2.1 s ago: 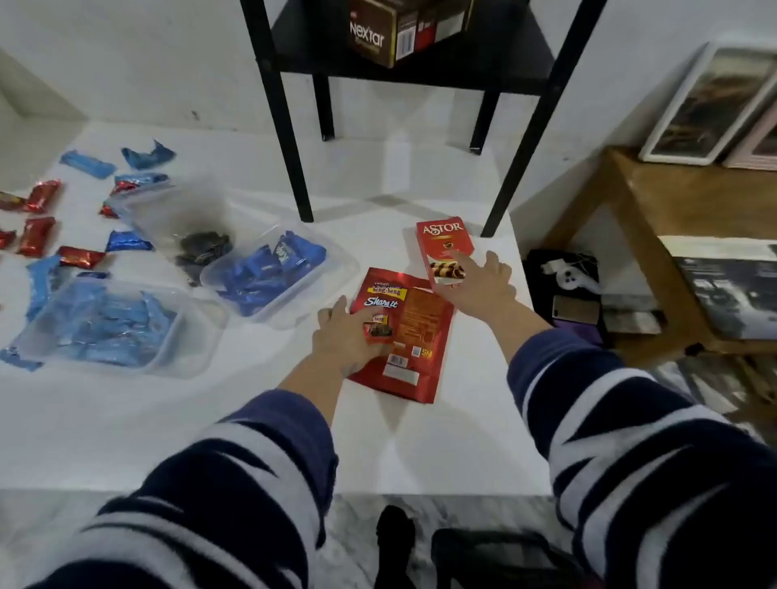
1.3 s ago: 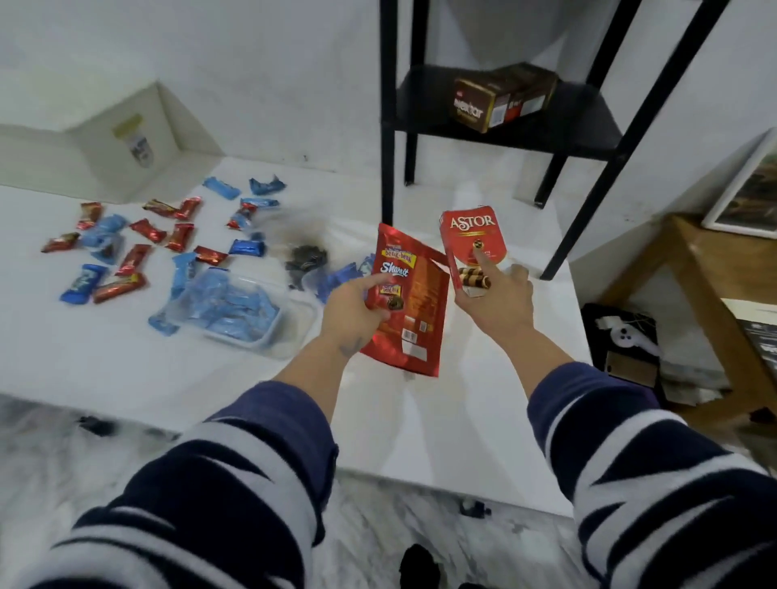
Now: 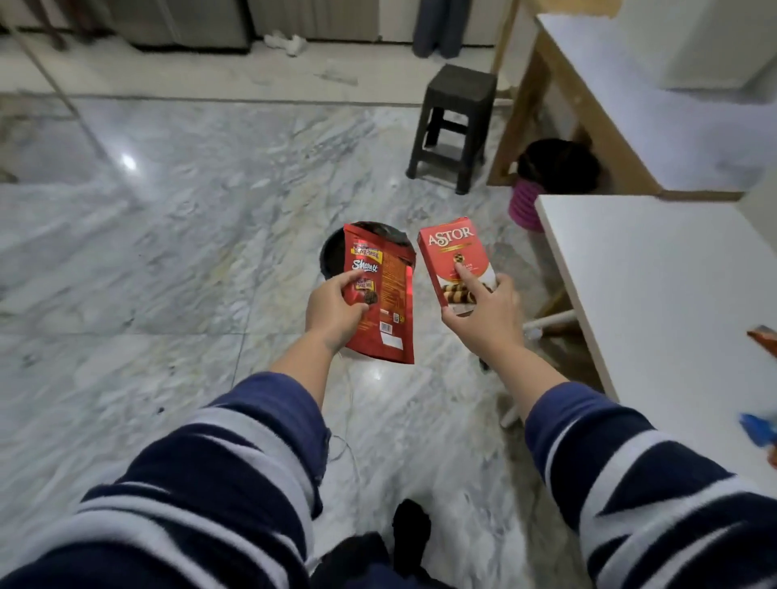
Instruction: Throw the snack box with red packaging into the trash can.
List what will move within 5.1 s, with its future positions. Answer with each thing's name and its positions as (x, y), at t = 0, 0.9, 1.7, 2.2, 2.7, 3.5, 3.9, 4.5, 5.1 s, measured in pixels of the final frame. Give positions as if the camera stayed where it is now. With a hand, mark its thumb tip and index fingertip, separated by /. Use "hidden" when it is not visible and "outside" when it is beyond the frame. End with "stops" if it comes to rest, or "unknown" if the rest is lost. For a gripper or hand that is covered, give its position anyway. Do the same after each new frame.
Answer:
red Astor snack box: (456, 264) (379, 243) (378, 293) (378, 293) hidden hidden hidden hidden hidden
red Share It snack pouch: (380, 293) (334, 249) (360, 292) (360, 300) stops
left hand: (367, 307)/(363, 270) (311, 208)/(313, 193) (353, 248)/(354, 240) (355, 194)/(363, 187) (464, 194)/(477, 188) unknown
right hand: (445, 302)/(462, 259) (345, 216)/(361, 201) (370, 254)/(383, 253) (382, 205)/(395, 206) (514, 239)/(539, 242) unknown

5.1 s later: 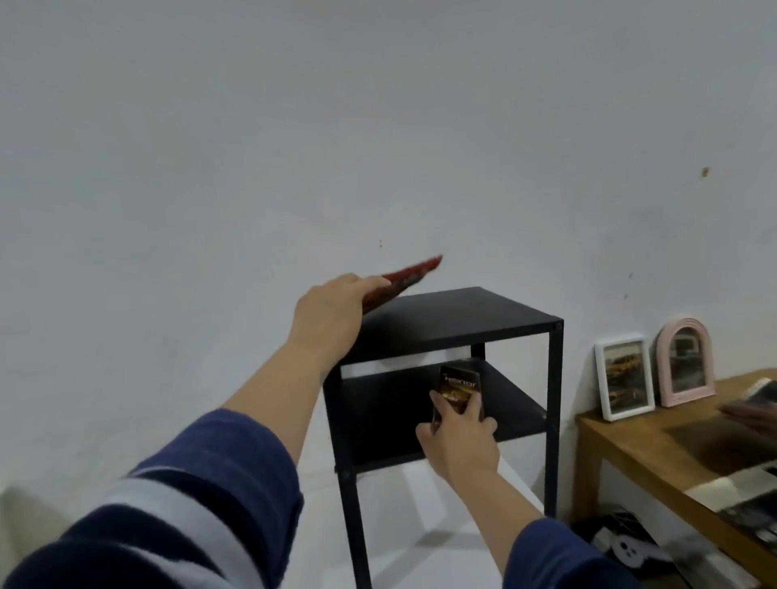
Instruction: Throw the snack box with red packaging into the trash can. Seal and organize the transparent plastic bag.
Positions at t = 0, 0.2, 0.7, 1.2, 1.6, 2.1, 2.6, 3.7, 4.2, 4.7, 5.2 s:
red Share It snack pouch: (396, 284) (329, 294) outside hidden hidden hidden hidden hidden hidden hidden hidden
brown Nextar snack box: (458, 392) (447, 423) outside hidden hidden hidden hidden hidden hidden hidden hidden
left hand: (366, 293)/(391, 276) (287, 299)/(308, 274) outside unknown
right hand: (425, 422)/(434, 387) (412, 461)/(428, 407) outside unknown

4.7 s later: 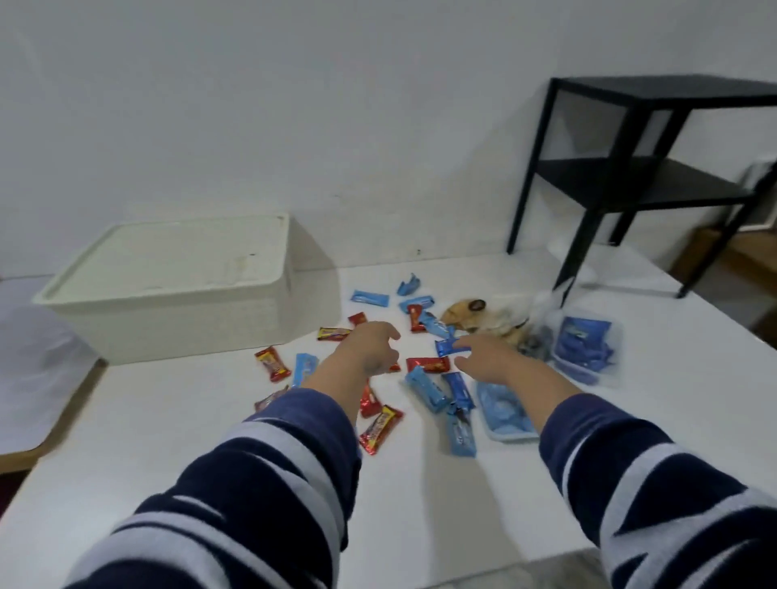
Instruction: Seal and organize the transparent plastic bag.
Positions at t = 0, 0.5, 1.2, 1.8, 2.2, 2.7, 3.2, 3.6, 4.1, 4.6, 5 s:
clear bag of orange snack sticks: (467, 313) (477, 309) (447, 307) (447, 316) (444, 322) (441, 325) (440, 325) (438, 329) stops
left hand: (391, 349)/(396, 332) (466, 320)/(475, 294) (445, 329)/(437, 304) (450, 337)/(429, 301) (446, 331)/(421, 309) (443, 338)/(421, 313) (443, 333)/(416, 313) (426, 280)/(428, 285) stops
right hand: (457, 358)/(453, 343) (512, 312)/(514, 313) (483, 291)/(470, 284) (491, 289)/(478, 289) (476, 293)/(472, 298) (472, 299)/(470, 301) (461, 290)/(460, 297) (452, 290)/(452, 294) (443, 287)/(443, 293) (463, 292)/(454, 294) (473, 292)/(461, 291)

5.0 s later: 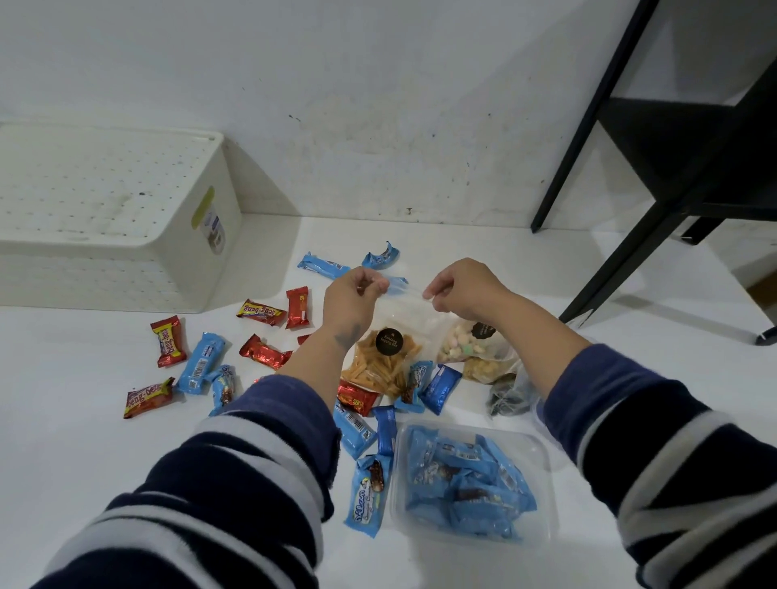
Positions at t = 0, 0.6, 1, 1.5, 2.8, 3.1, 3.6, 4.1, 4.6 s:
clear bag of orange snack sticks: (387, 347) (397, 349) (400, 346) (406, 346) (326, 219) (304, 195) (302, 197) (307, 206) (307, 206)
clear bag of pastel round snacks: (470, 340) (470, 340) (470, 340) (470, 340) (470, 340) (470, 340) (470, 340) (470, 340) (495, 330)
left hand: (382, 278)/(384, 282) (400, 282)/(402, 285) (403, 277)/(390, 276) (401, 280)/(409, 297) (324, 232)/(289, 193) (307, 207)/(272, 175) (320, 221)/(303, 196) (433, 332)/(432, 302) (475, 361)/(473, 297)
right hand: (441, 301)/(427, 295) (420, 294)/(418, 298) (418, 285)/(414, 291) (431, 295)/(432, 308) (377, 178)/(343, 163) (344, 161)/(314, 150) (352, 192)/(328, 189) (481, 285)/(465, 277) (516, 319)/(533, 301)

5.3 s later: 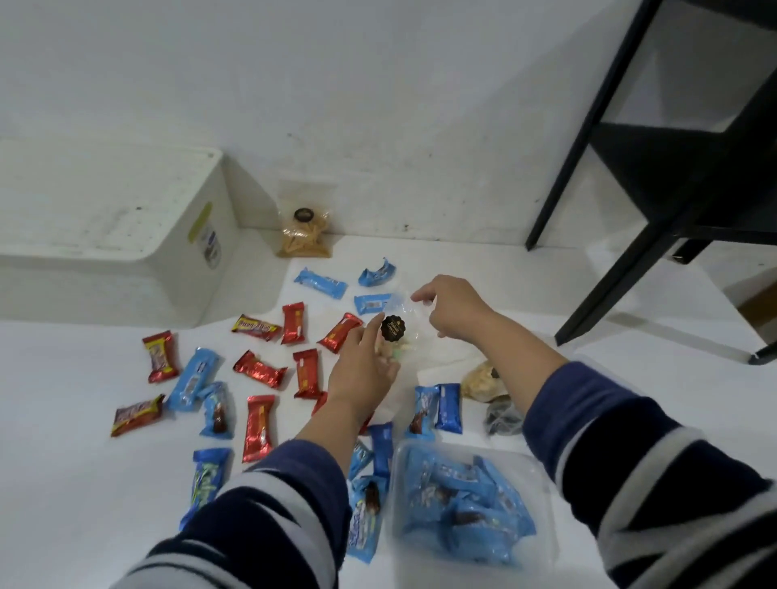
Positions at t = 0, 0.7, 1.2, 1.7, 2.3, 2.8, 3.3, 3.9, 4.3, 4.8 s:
clear bag of pastel round snacks: (397, 332) (390, 344) (386, 347) (389, 355) (393, 355) (394, 357) (393, 359) (388, 357) (391, 353) (392, 375)
left hand: (397, 357)/(379, 306) (396, 362)/(376, 312) (394, 374)/(373, 319) (398, 381)/(376, 325) (400, 381)/(378, 326) (404, 381)/(379, 327) (398, 387)/(380, 329) (398, 379)/(375, 326) (401, 374)/(376, 327) (388, 307)/(396, 322)
right hand: (444, 308)/(414, 294) (441, 320)/(421, 309) (426, 312)/(421, 311) (417, 311)/(416, 321) (413, 308)/(408, 315) (399, 305)/(399, 307) (398, 299)/(391, 302) (402, 309)/(398, 298) (444, 319)/(420, 319) (404, 320)/(402, 321)

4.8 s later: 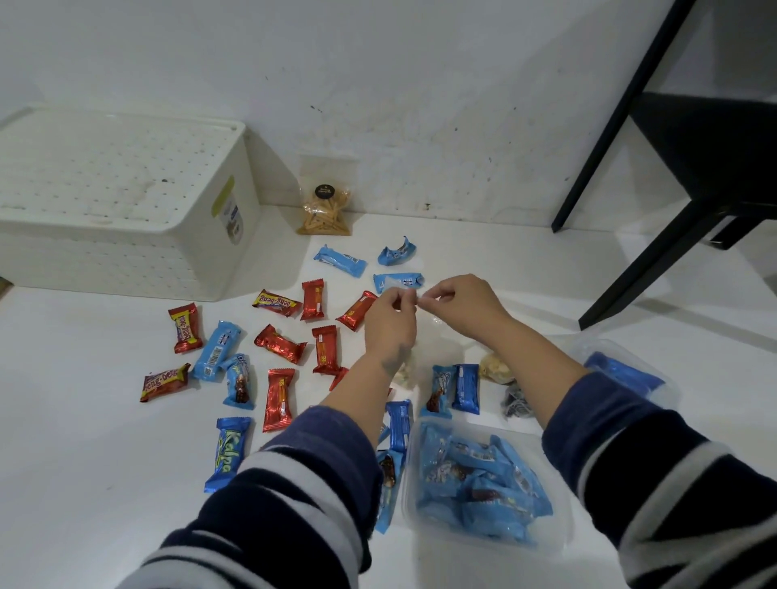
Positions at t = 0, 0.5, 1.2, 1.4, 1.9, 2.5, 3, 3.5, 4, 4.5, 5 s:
clear bag of pastel round snacks: (413, 351) (414, 348) (409, 332) (408, 332) (410, 335) (410, 343) (404, 344) (410, 349) (405, 346) (397, 344) (406, 345)
left hand: (408, 285)/(416, 300) (408, 294)/(419, 307) (421, 346)/(395, 304) (412, 370)/(396, 307) (411, 371)/(393, 308) (398, 312)/(371, 290) (393, 282)/(396, 288) (409, 293)/(410, 296) (402, 289)/(404, 294) (400, 288)/(399, 292) (406, 289)/(407, 293)
right hand: (424, 298)/(422, 300) (430, 298)/(425, 307) (455, 305)/(436, 300) (456, 313)/(440, 304) (454, 307)/(436, 298) (442, 302)/(437, 308) (428, 297)/(426, 299) (423, 298)/(422, 302) (426, 296)/(425, 300) (438, 300)/(431, 297) (428, 300)/(423, 303)

